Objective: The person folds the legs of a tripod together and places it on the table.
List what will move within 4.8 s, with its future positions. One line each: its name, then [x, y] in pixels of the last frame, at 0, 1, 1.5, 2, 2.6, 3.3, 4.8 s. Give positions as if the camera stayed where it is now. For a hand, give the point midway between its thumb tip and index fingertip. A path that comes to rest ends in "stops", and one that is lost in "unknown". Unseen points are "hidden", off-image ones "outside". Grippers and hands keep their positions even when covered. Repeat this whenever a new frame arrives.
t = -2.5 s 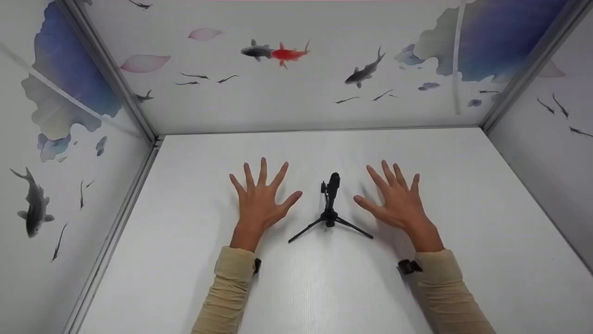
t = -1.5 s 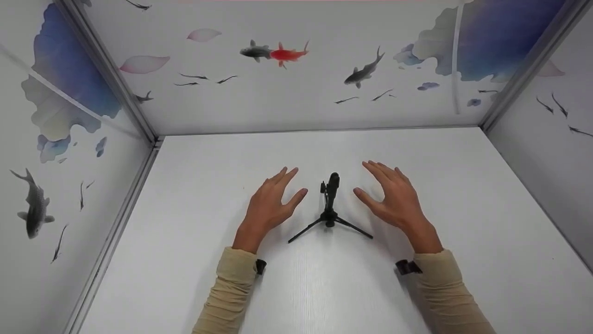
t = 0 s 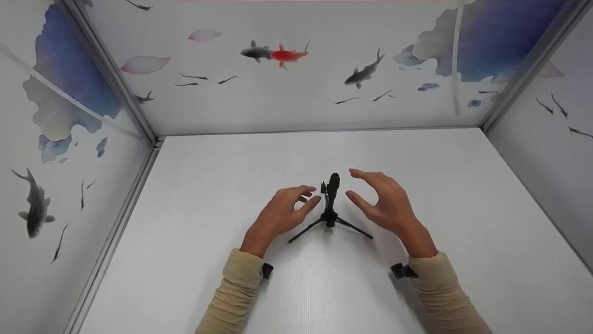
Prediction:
left hand: [322, 196] [328, 212] [329, 216] stops
right hand: [353, 185] [347, 190] [340, 196] stops

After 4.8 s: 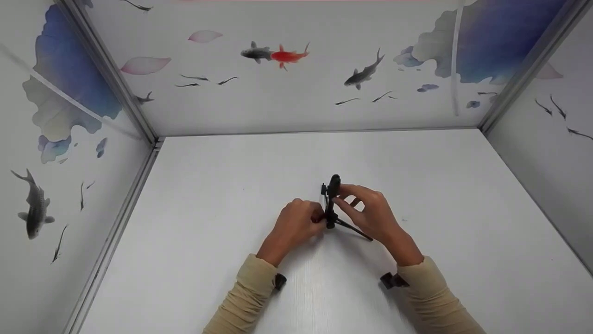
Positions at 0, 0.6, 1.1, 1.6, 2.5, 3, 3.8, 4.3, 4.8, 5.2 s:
left hand: [328, 221] [329, 220] [330, 216] [331, 217] [332, 215] [332, 215] [333, 212] stops

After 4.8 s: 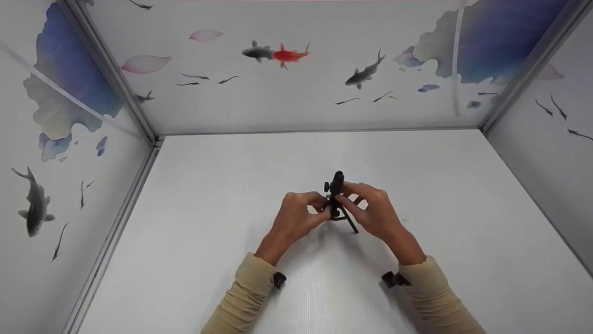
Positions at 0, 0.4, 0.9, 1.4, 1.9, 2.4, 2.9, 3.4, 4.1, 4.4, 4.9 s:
right hand: [340, 195] [341, 194] [341, 194] [340, 194] [341, 194] [342, 193] [343, 192] [347, 215] [340, 219] stops

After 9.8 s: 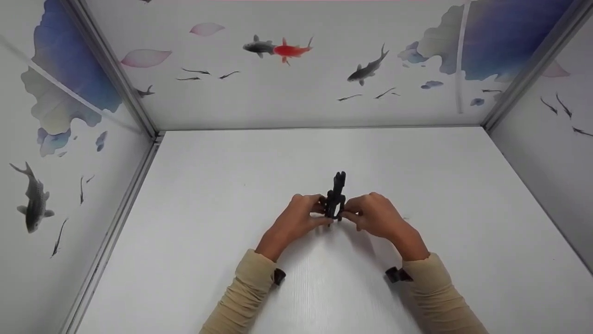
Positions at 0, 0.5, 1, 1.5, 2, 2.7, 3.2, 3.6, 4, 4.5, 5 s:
black mini tripod: [335, 197] [334, 196] [335, 195] [335, 196] [335, 195] [335, 195] [336, 197] [332, 195] [327, 194] [323, 200] [322, 208]
left hand: [338, 215] [338, 213] [338, 215] [338, 216] [337, 216] [340, 202] [343, 180] [334, 177] [319, 175] [303, 189] [297, 204]
right hand: [346, 218] [343, 216] [343, 215] [343, 215] [341, 215] [341, 217] [339, 218] [342, 216] [352, 212] [357, 210] [357, 210]

